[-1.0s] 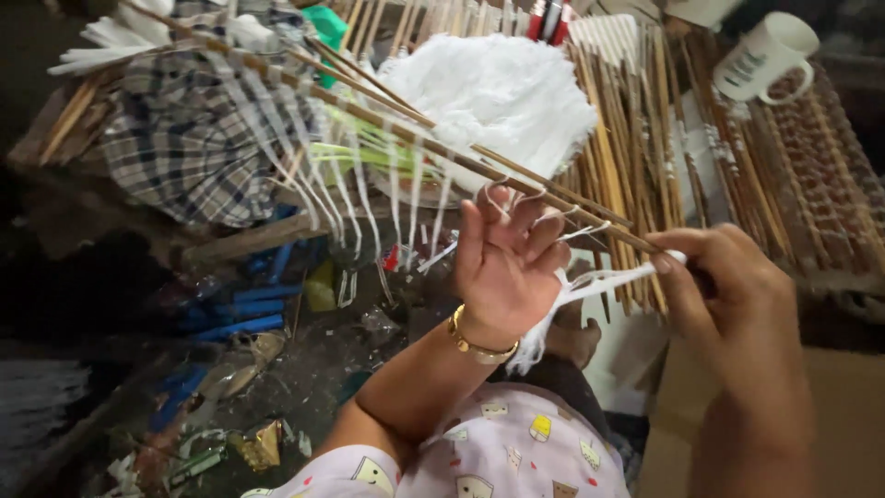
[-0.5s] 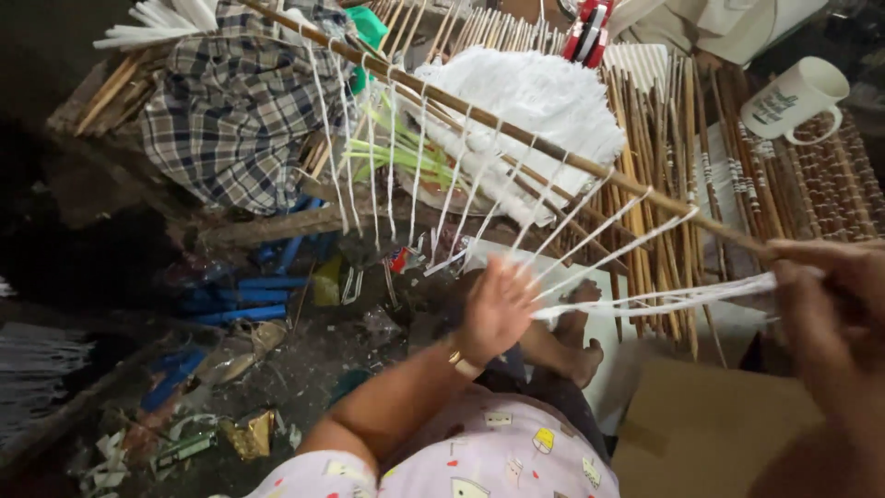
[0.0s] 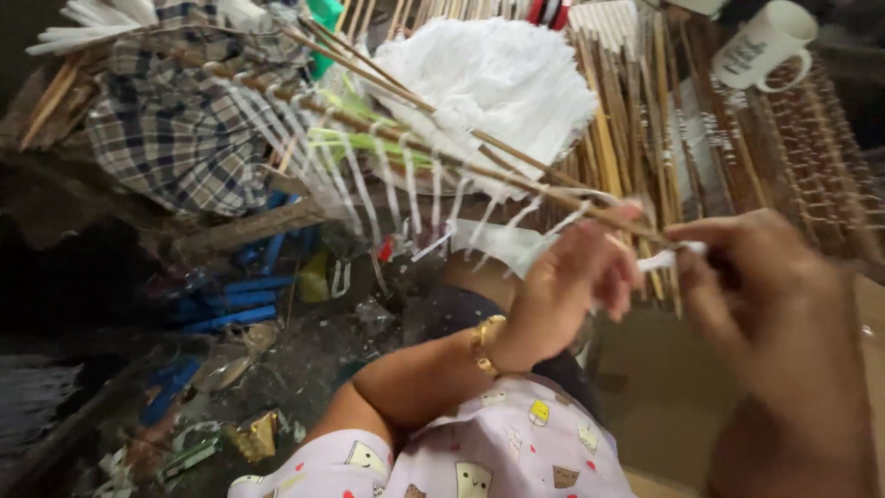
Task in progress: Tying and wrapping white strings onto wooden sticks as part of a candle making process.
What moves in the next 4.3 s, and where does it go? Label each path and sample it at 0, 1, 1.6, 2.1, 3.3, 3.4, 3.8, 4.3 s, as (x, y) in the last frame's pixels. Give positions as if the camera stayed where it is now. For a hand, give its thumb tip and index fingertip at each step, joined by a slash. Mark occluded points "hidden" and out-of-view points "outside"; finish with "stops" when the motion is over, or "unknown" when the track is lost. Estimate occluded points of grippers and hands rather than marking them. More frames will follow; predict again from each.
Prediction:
wooden stick with hanging white strings: (422, 145) (375, 146) (384, 141) (390, 137) (305, 175) (306, 176) (370, 173) (345, 115)
small bunch of looped white strings: (657, 260) (632, 268) (637, 264) (627, 272) (595, 241) (628, 243) (683, 216) (683, 216)
left hand: (589, 246)/(632, 217) (611, 279)/(623, 266) (614, 267)/(624, 257) (608, 269)/(614, 253) (345, 185)/(362, 177) (344, 184)/(363, 180) (491, 216)/(508, 200) (586, 246)/(597, 221)
right hand: (692, 261)/(680, 238) (646, 262)/(654, 250) (633, 270)/(647, 234) (644, 258)/(652, 231) (718, 228)/(707, 227) (714, 228)/(709, 224) (674, 232)/(635, 218) (628, 235)/(619, 211)

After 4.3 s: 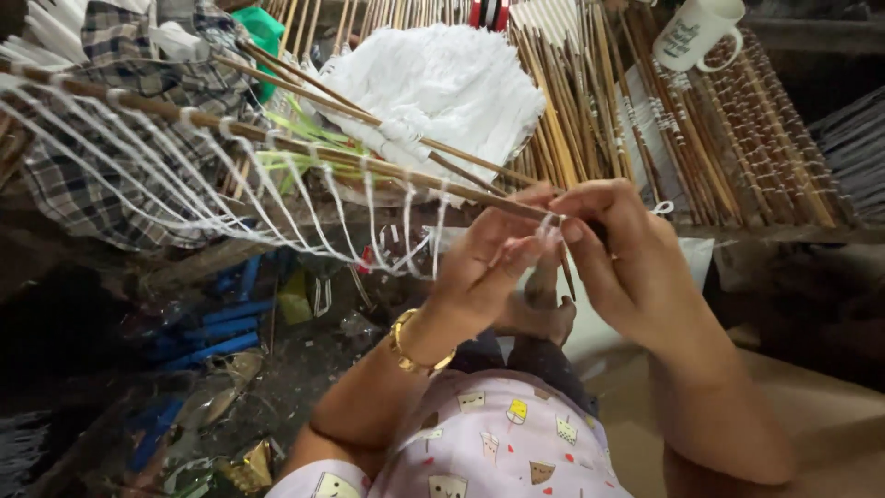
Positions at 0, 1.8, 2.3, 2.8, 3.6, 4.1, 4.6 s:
small bunch of looped white strings: (661, 209) (661, 209) (661, 209) (661, 209) (661, 209) (661, 209) (626, 211)
left hand: (537, 245)/(546, 219) (497, 349)/(496, 354) (485, 359)/(488, 360) (491, 363)/(490, 367) (492, 358)/(486, 365) (503, 346)/(499, 351) (501, 334)/(505, 336)

